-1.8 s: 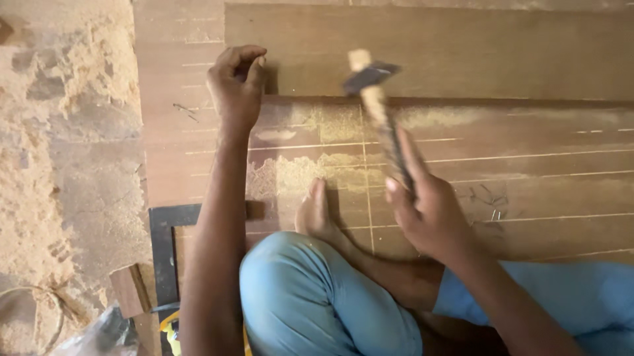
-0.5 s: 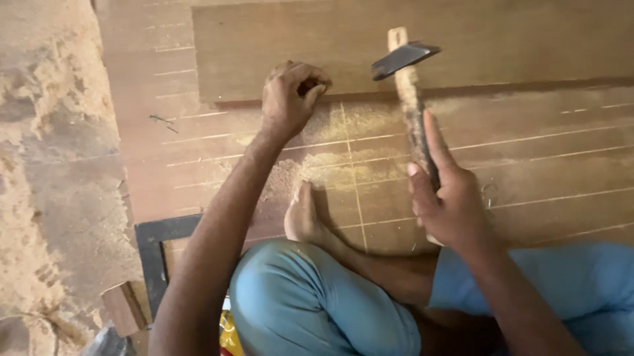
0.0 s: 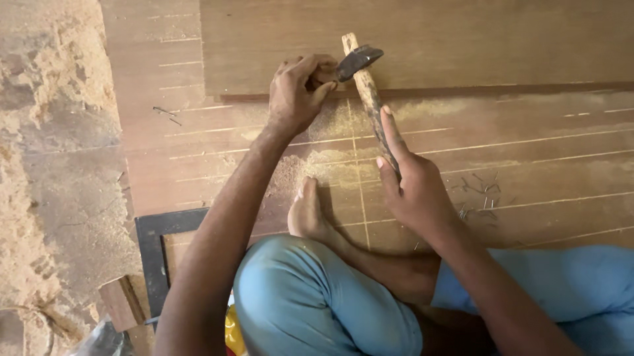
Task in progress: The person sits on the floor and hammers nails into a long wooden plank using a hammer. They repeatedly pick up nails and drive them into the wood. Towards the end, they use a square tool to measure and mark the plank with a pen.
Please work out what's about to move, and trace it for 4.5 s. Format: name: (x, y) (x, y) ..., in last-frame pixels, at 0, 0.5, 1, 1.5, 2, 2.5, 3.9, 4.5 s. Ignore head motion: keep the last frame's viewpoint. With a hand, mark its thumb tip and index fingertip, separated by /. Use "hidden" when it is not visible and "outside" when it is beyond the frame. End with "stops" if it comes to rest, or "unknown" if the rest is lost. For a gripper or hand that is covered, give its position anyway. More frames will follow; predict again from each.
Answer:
hammer with wooden handle: (369, 97) (378, 90) (367, 82) (314, 28) (294, 23) (302, 28) (289, 62) (282, 69)
left hand: (334, 87)/(330, 65) (306, 55)/(307, 42) (262, 16)/(264, 10) (267, 17)/(260, 15) (268, 16)/(260, 13) (266, 17)/(259, 17) (269, 67)/(260, 45) (267, 69)/(257, 39)
right hand: (378, 162)/(389, 106) (384, 154)/(396, 98) (374, 146)/(386, 90) (324, 80)/(327, 11) (316, 74)/(305, 10) (321, 77)/(312, 8) (316, 126)/(309, 66) (310, 128)/(301, 71)

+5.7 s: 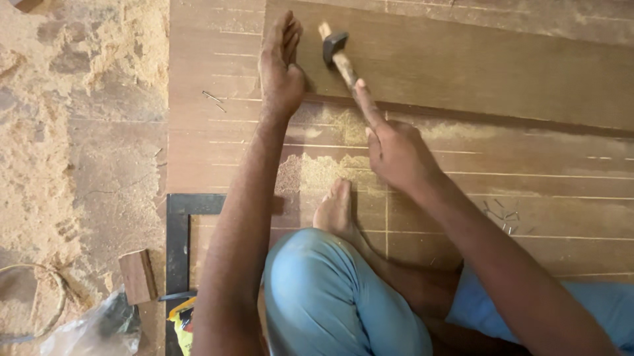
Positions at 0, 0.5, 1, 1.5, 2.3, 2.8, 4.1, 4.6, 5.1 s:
hammer with wooden handle: (347, 71) (346, 69) (356, 52) (375, 53) (501, 203) (521, 212) (541, 224) (587, 242) (585, 242)
left hand: (289, 73)/(287, 15) (288, 69)/(285, 13) (286, 73)/(283, 14) (286, 65)/(289, 8) (293, 85)/(308, 36) (279, 102)/(275, 96) (348, 155)/(354, 139) (433, 222)/(447, 219) (430, 216)/(441, 207)
right hand: (369, 136)/(365, 81) (367, 127)/(363, 70) (379, 118)/(379, 62) (382, 110)/(400, 69) (488, 245)/(515, 204) (499, 249)/(532, 207) (515, 249)/(552, 214) (552, 261)/(602, 231) (555, 262)/(601, 230)

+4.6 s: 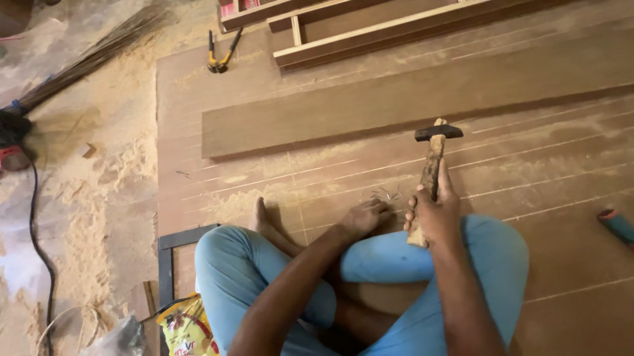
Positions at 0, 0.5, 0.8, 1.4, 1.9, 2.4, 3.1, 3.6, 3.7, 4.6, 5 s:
left hand: (382, 222)/(392, 215) (376, 217)/(381, 207) (376, 216)/(380, 206) (372, 217)/(378, 209) stops

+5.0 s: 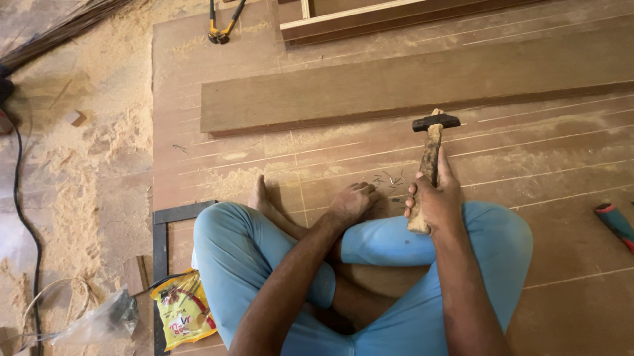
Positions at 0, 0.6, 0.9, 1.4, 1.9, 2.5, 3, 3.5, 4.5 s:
hammer with wooden handle: (430, 156) (429, 156) (429, 156) (431, 157) (430, 158) (431, 158) (432, 151) (386, 135) (265, 86)
left hand: (372, 204)/(379, 196) (374, 203)/(379, 195) (370, 204)/(378, 194) (371, 204)/(379, 194) (369, 203)/(376, 197) (373, 200)/(378, 190) (320, 108)/(320, 103) (286, 89)/(288, 88) (213, 106)/(208, 101)
right hand: (416, 176)/(441, 144) (416, 176)/(440, 145) (415, 176)/(441, 145) (417, 176)/(442, 147) (416, 177)/(441, 146) (418, 178)/(443, 147) (418, 173)/(444, 142) (378, 165)/(394, 126) (282, 120)/(278, 88)

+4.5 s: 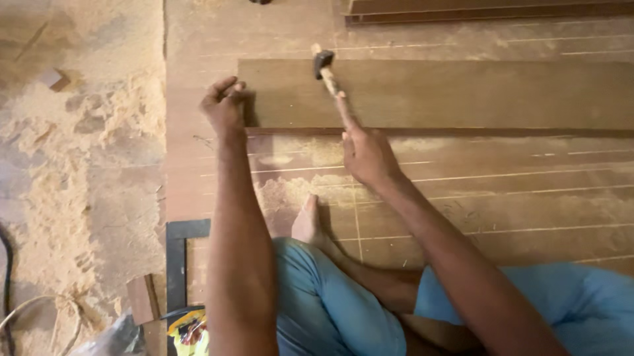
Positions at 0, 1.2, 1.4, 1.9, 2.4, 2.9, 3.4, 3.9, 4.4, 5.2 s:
hammer with wooden handle: (332, 87) (501, 129) (438, 117) (403, 125) (577, 114) (537, 115) (535, 116) (551, 113) (546, 134) (541, 134)
left hand: (240, 86)/(234, 78) (256, 99)/(254, 91) (256, 101)/(255, 94) (253, 102)/(252, 96) (256, 100)/(255, 94) (258, 96)/(257, 89) (260, 97)/(259, 91) (254, 96)/(251, 88) (288, 99)/(285, 89) (350, 141)/(348, 128)
right hand: (346, 139)/(349, 94) (490, 173)/(520, 127) (442, 173)/(460, 130) (408, 178)/(416, 124) (554, 160)/(595, 115) (525, 164)/(547, 118) (523, 165)/(547, 116) (556, 162)/(569, 113) (551, 183)/(559, 136) (538, 160)/(558, 120)

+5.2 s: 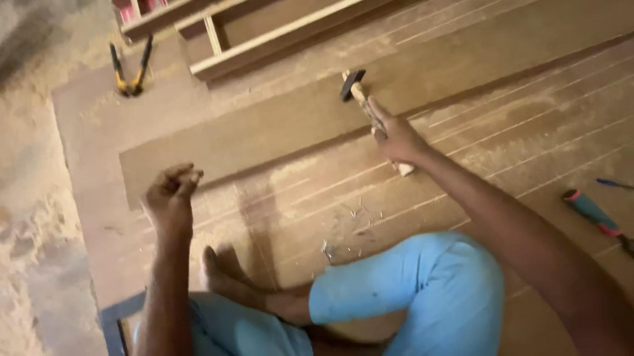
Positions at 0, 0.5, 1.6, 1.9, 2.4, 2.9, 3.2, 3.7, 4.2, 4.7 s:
hammer with wooden handle: (365, 106) (351, 106) (430, 165) (429, 166) (433, 167) (432, 170) (434, 170) (433, 170) stops
left hand: (195, 179)/(189, 170) (192, 171)/(187, 162) (338, 109)/(336, 104) (315, 153)/(317, 145) (334, 186)/(332, 169) (306, 147)/(315, 122) (273, 157)/(282, 134) (307, 170)/(311, 161) (314, 163)/(312, 153) (315, 173)/(311, 174)
right hand: (375, 127)/(370, 89) (359, 127)/(351, 85) (430, 197)/(439, 164) (429, 197)/(438, 167) (432, 198)/(442, 168) (431, 200)/(439, 172) (434, 201)/(442, 172) (432, 201)/(442, 172) (429, 199)/(437, 171) (428, 197)/(436, 168)

